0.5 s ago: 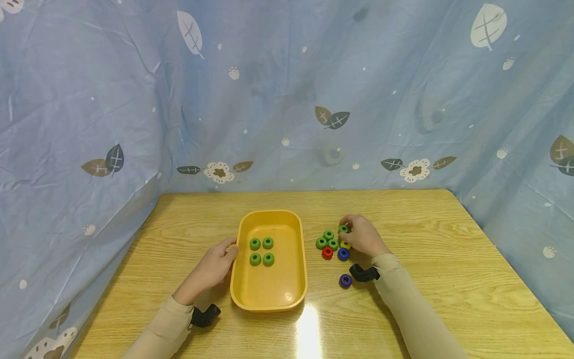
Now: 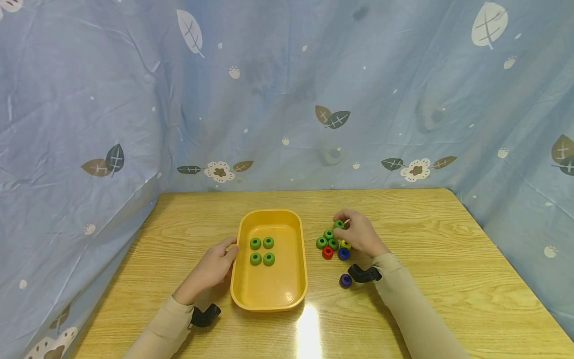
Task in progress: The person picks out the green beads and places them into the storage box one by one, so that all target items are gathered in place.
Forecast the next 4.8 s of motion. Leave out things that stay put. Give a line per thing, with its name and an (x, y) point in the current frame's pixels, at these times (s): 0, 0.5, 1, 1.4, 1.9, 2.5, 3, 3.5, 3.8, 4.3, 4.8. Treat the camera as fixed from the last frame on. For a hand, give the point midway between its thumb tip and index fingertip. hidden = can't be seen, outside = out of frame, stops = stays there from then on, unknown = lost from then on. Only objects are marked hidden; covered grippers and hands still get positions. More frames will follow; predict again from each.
green bead: (339, 225) (327, 226) (308, 238) (294, 250) (270, 256) (258, 265) stops
right hand: (337, 227) (324, 228) (307, 242) (291, 254) (267, 261) (254, 273) (255, 273) (253, 267) (257, 260) (272, 251) (290, 243)

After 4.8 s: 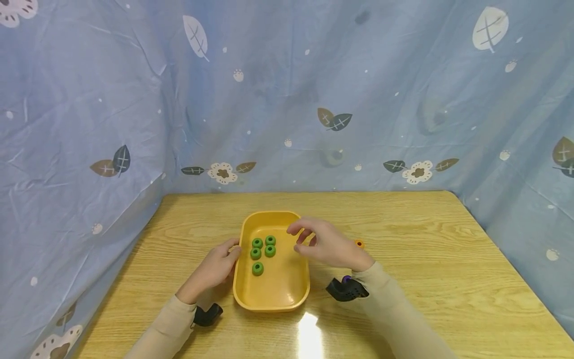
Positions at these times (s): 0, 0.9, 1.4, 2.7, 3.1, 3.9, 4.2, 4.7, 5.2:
green bead: (335, 245) (335, 245) (335, 245) (335, 245) (335, 244) (333, 241) (330, 240) (322, 241) (309, 247)
right hand: (292, 243) (322, 225) (328, 225) (333, 246) (333, 249) (331, 245) (329, 244) (320, 247) (306, 254)

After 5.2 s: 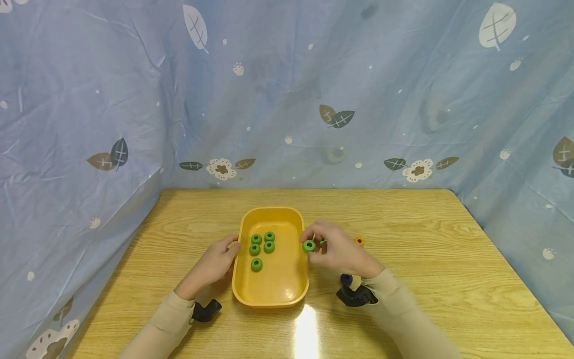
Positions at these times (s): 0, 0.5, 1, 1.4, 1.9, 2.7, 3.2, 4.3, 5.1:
green bead: (309, 245) (286, 248) (274, 251) (269, 256) stops
right hand: (307, 252) (284, 253) (271, 257) (268, 263) (267, 264) (270, 252) (281, 246) (327, 219) (328, 229)

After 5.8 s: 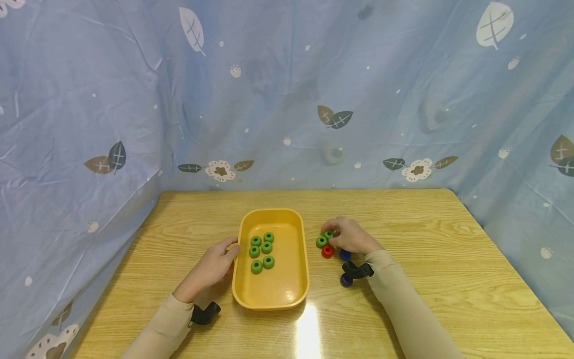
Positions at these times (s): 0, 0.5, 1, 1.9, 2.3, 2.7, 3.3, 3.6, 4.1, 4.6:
green bead: (329, 233) (327, 230) (318, 232) (289, 254) (272, 261) (261, 271) (260, 277) (258, 283) stops
right hand: (327, 238) (324, 233) (315, 235) (288, 259) (270, 266) (258, 278) (258, 286) (257, 289) (257, 283) (272, 257)

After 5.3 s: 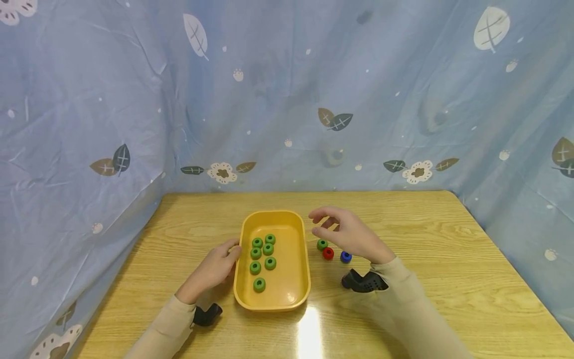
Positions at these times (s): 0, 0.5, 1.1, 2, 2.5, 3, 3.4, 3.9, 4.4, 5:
green bead: (322, 244) (322, 244) (322, 244) (322, 244) (321, 251) (319, 245) (316, 243) (311, 245) (302, 252) (282, 263)
right hand: (311, 226) (321, 224) (324, 228) (317, 248) (317, 256) (317, 248) (313, 245) (307, 249) (300, 257) (280, 268)

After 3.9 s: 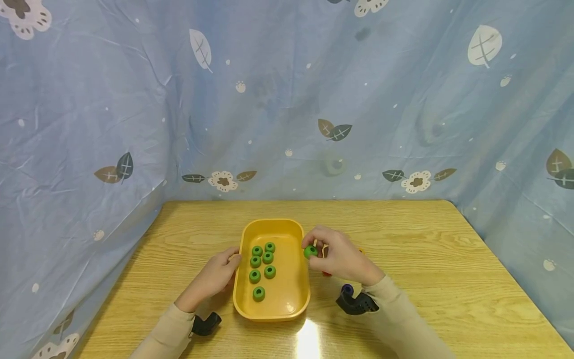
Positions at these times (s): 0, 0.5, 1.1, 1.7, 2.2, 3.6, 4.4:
green bead: (310, 252) (302, 259) (282, 270) (275, 285) (272, 295) stops
right hand: (307, 256) (300, 264) (280, 275) (272, 292) (270, 292) (305, 243) (333, 216)

